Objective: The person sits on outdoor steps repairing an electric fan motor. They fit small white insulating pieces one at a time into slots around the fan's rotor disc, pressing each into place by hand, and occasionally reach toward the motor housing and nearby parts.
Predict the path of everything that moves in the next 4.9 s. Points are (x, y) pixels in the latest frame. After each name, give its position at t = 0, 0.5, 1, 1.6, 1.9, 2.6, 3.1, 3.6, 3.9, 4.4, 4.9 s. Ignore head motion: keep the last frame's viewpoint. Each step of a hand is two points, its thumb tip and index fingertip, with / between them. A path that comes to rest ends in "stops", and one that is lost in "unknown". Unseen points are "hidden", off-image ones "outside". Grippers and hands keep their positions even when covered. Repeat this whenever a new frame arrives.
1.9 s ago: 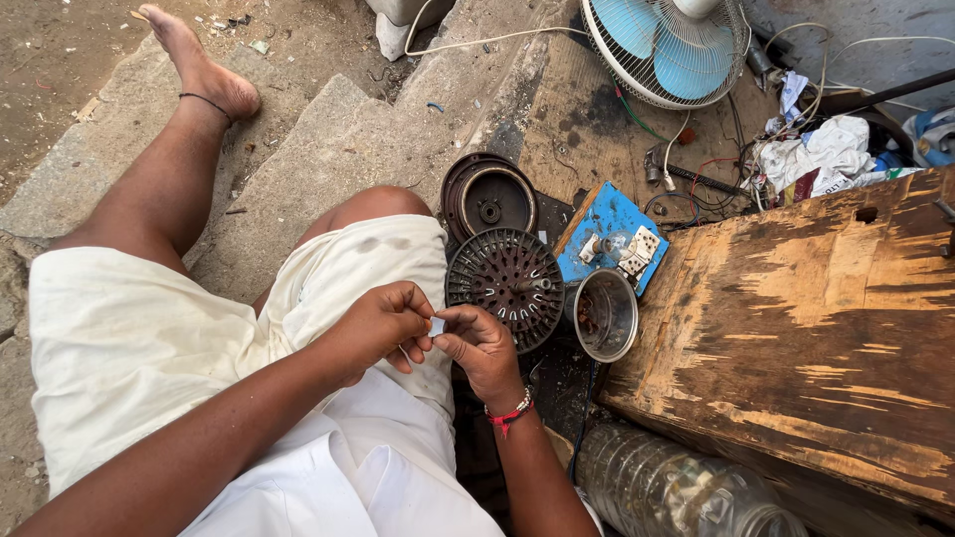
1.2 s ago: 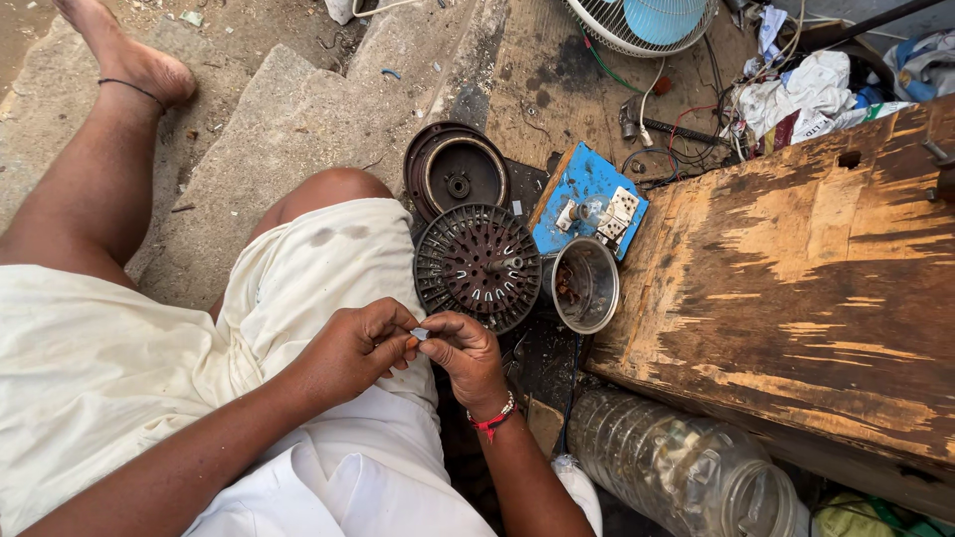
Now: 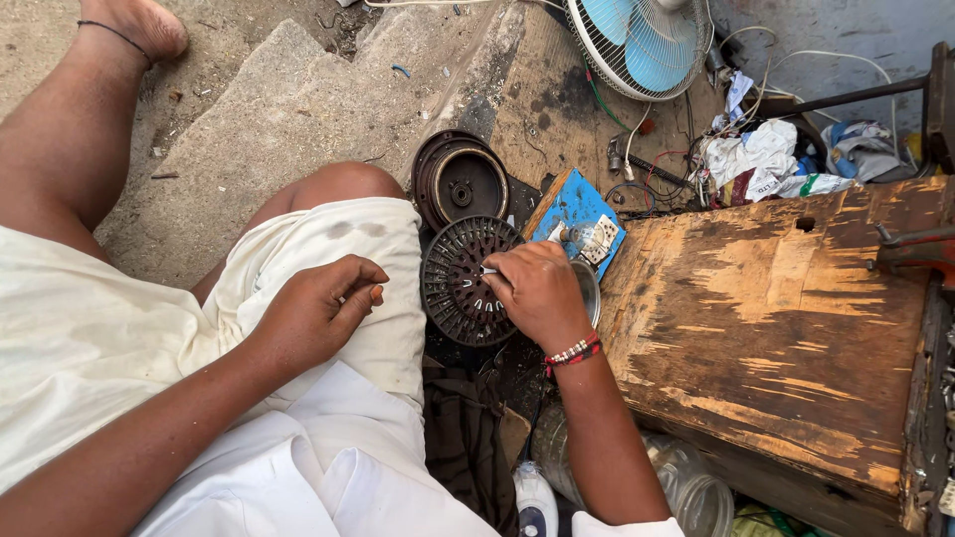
small white insulating piece: (488, 270) (462, 267) (458, 267) hidden hidden hidden hidden hidden hidden hidden hidden
left hand: (375, 294)/(381, 281) (316, 286)/(321, 274) (303, 284)/(308, 274) (292, 286)/(299, 277) (290, 284)/(295, 276) (292, 288)/(299, 281) (294, 291)/(303, 283) (397, 326)/(402, 342) (324, 159)/(324, 128) (423, 236)/(426, 219) (440, 270)/(443, 260)
right hand: (486, 279)/(493, 267) (464, 274)/(468, 266) (459, 268)/(467, 265) (460, 271)/(465, 267) (460, 272)/(465, 264) (460, 269)/(466, 268) (462, 274)/(463, 266) (465, 275)/(471, 259) (469, 280)/(476, 265) (471, 278)/(479, 260) (475, 276)/(490, 257)

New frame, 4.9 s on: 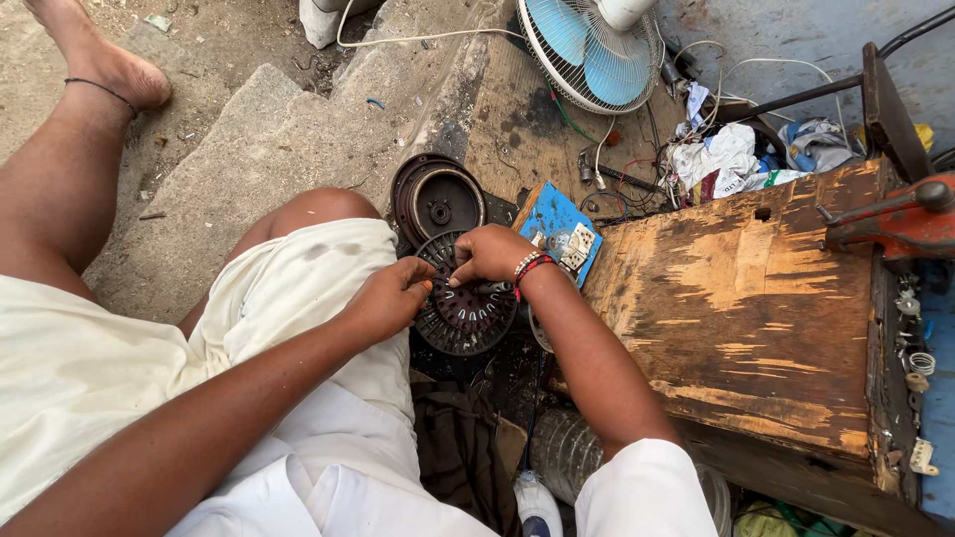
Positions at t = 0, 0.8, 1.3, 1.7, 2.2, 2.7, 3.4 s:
left hand: (420, 282)/(423, 272) (329, 210)/(327, 197) (433, 288)/(445, 274) (431, 297)/(449, 275) stops
right hand: (455, 286)/(469, 268) (467, 278)/(461, 267) (490, 249)/(488, 243) (453, 318)/(463, 289) (449, 312)/(453, 285) (499, 290)/(506, 284) (462, 284)/(469, 270)

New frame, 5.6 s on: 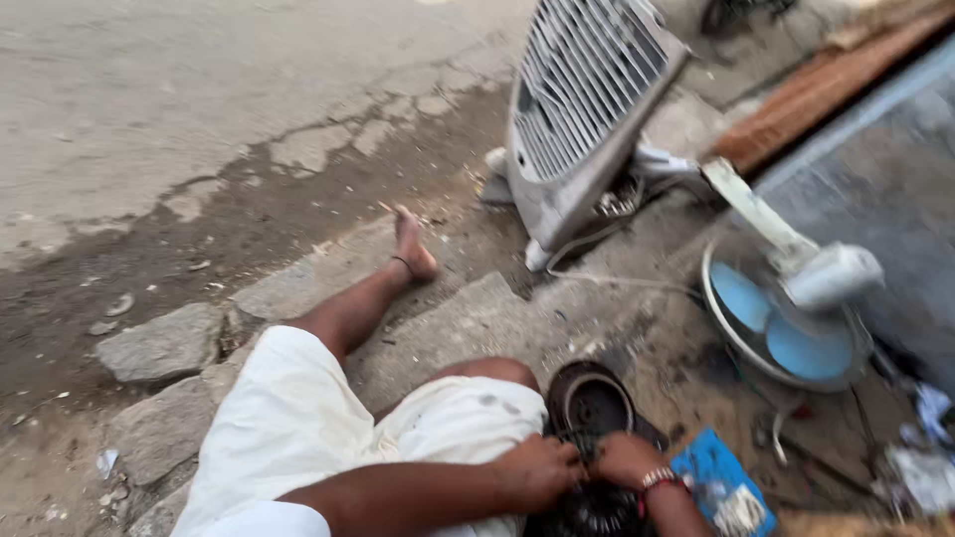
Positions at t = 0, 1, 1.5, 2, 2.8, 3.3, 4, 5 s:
small white insulating piece: hidden hidden hidden hidden hidden hidden (687, 390) (576, 524)
left hand: (556, 447)/(575, 418) (579, 450)/(597, 427) (582, 438)/(599, 415) (580, 439)/(597, 416) (579, 440)/(595, 416) (581, 438)/(596, 415) (596, 427)/(599, 410) (565, 517)/(564, 518)
right hand: (587, 472)/(601, 459) (653, 447)/(655, 441) (647, 442)/(646, 439) (648, 441)/(647, 439) (649, 447)/(646, 444) (649, 444)/(643, 440) (688, 394)/(697, 396) (592, 527)/(591, 528)

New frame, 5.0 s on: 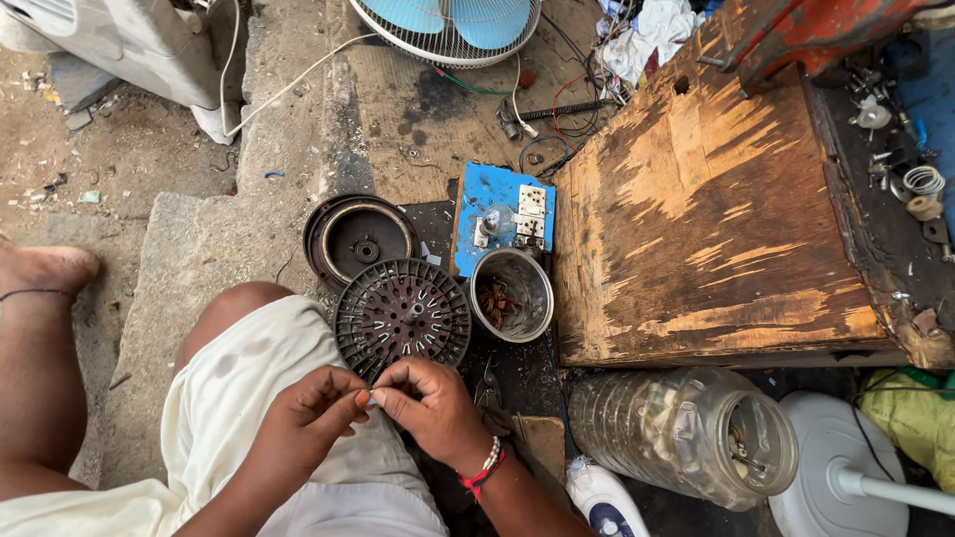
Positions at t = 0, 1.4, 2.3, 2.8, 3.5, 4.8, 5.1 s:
small white insulating piece: (370, 398) (372, 366) (345, 391) (346, 398) (340, 426) (336, 415) (352, 417)
left hand: (361, 399)/(364, 397) (360, 374)/(364, 362) (335, 402)/(338, 404) (332, 408)/(328, 407) (332, 423)/(330, 422) (329, 416)/(326, 413) (338, 421)/(336, 414)
right hand: (377, 393)/(380, 391) (384, 372)/(386, 366) (361, 390)/(359, 385) (357, 395)/(355, 390) (351, 417)/(357, 412) (348, 413)/(340, 402) (357, 429)/(345, 403)

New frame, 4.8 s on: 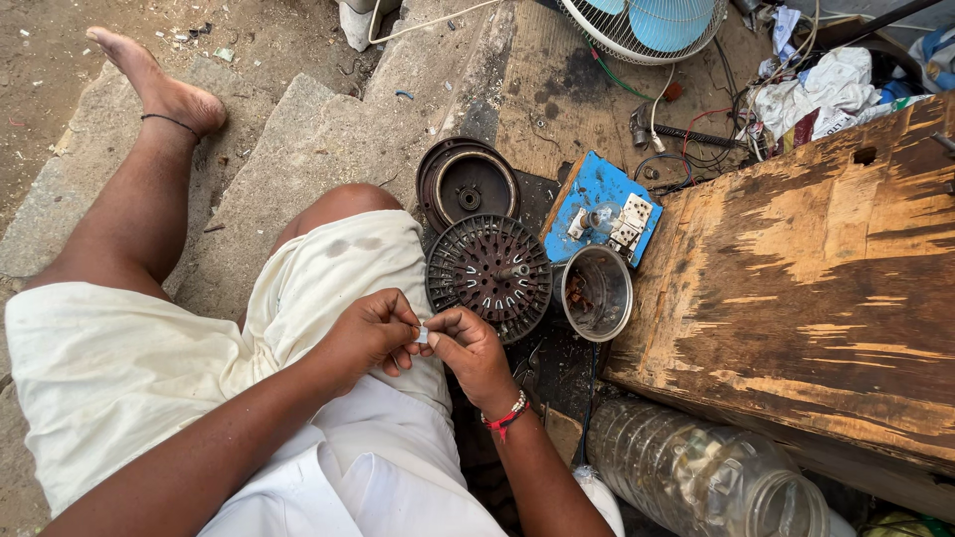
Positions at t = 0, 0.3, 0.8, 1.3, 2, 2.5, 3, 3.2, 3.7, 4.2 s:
small white insulating piece: (422, 336) (437, 344) (451, 321) (438, 316) hidden hidden (463, 257) (460, 255) (455, 257) hidden
left hand: (418, 333)/(416, 330) (423, 341)/(422, 335) (440, 332)/(442, 321) (426, 323)/(431, 318) (358, 303)/(370, 294) (353, 303)/(364, 299) (354, 311)/(365, 305) (356, 315)/(365, 308) (355, 318)/(364, 311) (351, 321)/(359, 314)
right hand: (431, 339)/(429, 325) (439, 356)/(435, 328) (460, 329)/(458, 315) (442, 324)/(441, 312) (465, 256)/(471, 247) stops

